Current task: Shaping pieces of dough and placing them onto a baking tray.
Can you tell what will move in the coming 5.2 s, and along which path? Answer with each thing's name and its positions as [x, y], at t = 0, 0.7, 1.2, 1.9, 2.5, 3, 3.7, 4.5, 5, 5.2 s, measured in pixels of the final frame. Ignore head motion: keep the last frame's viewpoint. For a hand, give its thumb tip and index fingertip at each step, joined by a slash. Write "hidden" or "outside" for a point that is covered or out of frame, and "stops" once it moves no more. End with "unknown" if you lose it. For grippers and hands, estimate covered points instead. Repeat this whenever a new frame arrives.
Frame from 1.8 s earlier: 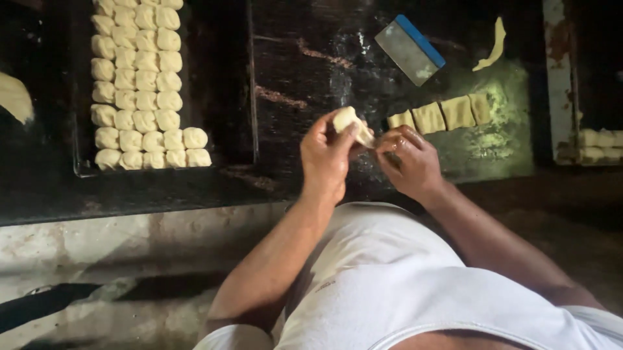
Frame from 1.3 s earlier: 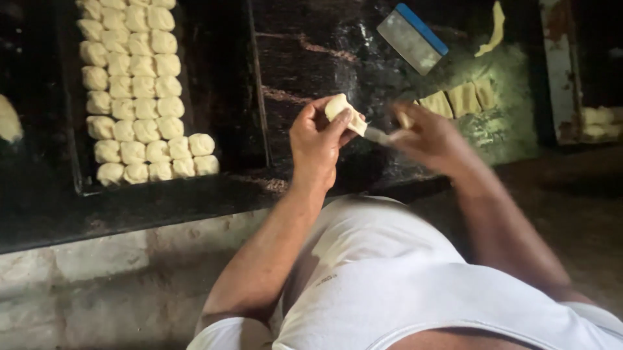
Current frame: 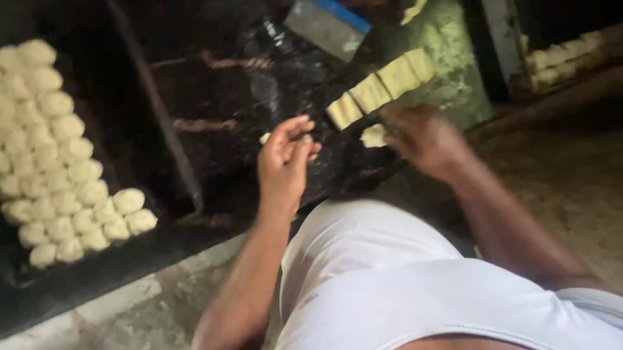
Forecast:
pale dough piece: [375, 136] [541, 32] stops
pale dough piece: [344, 111] [344, 111] [344, 111] [344, 111] [352, 106] [302, 164] [297, 116] [322, 116] [341, 116] [353, 110]
thin dough strip: [414, 11] [414, 11] [414, 11] [414, 11] [414, 11] [444, 3] [359, 45] [220, 114] stops
left hand: [311, 142]/[309, 121] [319, 133]/[311, 112] [316, 135]/[313, 119] [304, 147]/[305, 128] [323, 149]/[317, 134] [311, 165]/[308, 156] [306, 110]/[303, 113] [332, 112]/[339, 105] [358, 129]/[347, 125] [363, 129]/[346, 117]
right hand: [383, 136]/[384, 116] [542, 63]/[554, 22] [508, 56]/[500, 46] [507, 27]/[499, 26] [360, 102]/[359, 86] [423, 27]/outside [333, 142]/[324, 131] [343, 125]/[338, 109] [361, 110]/[350, 100] [362, 101]/[366, 86]

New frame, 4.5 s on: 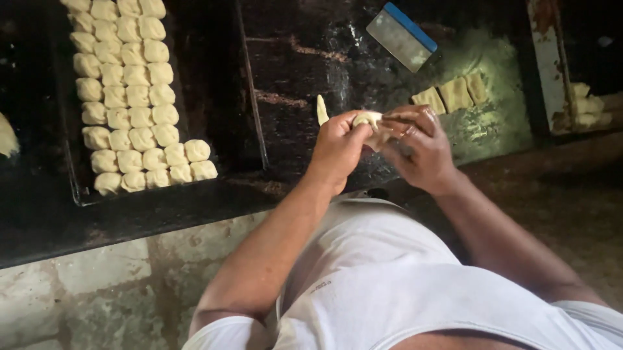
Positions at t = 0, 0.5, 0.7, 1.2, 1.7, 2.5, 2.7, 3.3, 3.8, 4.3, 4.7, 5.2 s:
pale dough piece: [371, 127] [390, 130] [400, 127] [385, 126] [375, 112] [423, 137] [421, 134] [604, 84] [576, 101] [581, 82] stops
pale dough piece: [428, 101] [428, 101] [428, 101] [428, 101] [428, 101] [428, 101] [428, 101] [428, 101] [428, 101] [428, 101] [428, 101] [395, 104]
small dough scrap: hidden hidden hidden hidden [419, 155] hidden hidden [395, 138] stops
left hand: [373, 127]/[380, 122] [395, 148]/[385, 142] [399, 150]/[386, 134] [387, 133]/[390, 122] [369, 118]/[369, 101] [409, 137]/[407, 113] [401, 123]/[392, 79] [358, 125]/[361, 101] [367, 121]/[368, 101] [345, 133]/[357, 116] [315, 126]/[316, 110] [355, 142]/[348, 122]
right hand: [381, 142]/[382, 125] [403, 132]/[395, 120] [403, 123]/[410, 110] [399, 151]/[402, 146] [423, 144]/[425, 125] [421, 142]/[420, 121] [420, 139]/[421, 130] [529, 119]/[558, 94] [556, 114]/[554, 98] [563, 102]/[591, 63] [559, 78]/[562, 53] [399, 119]/[400, 110]

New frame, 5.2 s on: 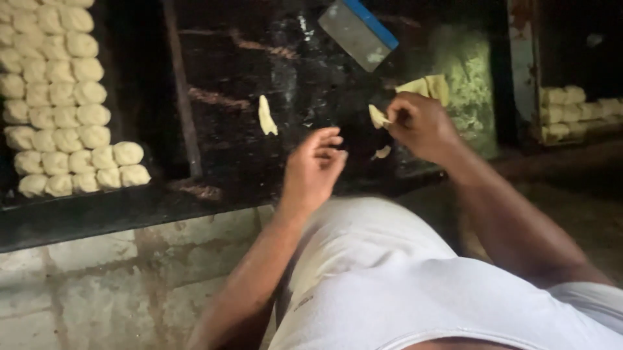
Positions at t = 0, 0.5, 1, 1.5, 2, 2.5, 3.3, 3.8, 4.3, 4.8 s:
pale dough piece: [380, 117] [283, 117] [253, 106] [333, 136] [357, 129] [363, 132] [383, 139] [454, 112] [561, 93] [561, 93]
thin dough strip: [266, 116] [279, 102] hidden hidden hidden hidden hidden hidden hidden hidden
left hand: [343, 151]/[336, 130] [294, 122]/[299, 120] [269, 111]/[267, 104] [338, 139]/[342, 132] [353, 132]/[352, 128] [363, 137]/[374, 123] [365, 132]/[357, 97] [340, 127]/[342, 112] [346, 120]/[347, 104] [343, 125]/[345, 111]
right hand: [389, 124]/[390, 116] [399, 153]/[398, 146] [310, 152]/[308, 144] [346, 125]/[348, 109] [372, 119]/[369, 110] [381, 140]/[380, 132] [391, 137]/[388, 131] [456, 128]/[457, 111] [594, 97]/[588, 76] [581, 92]/[574, 92]

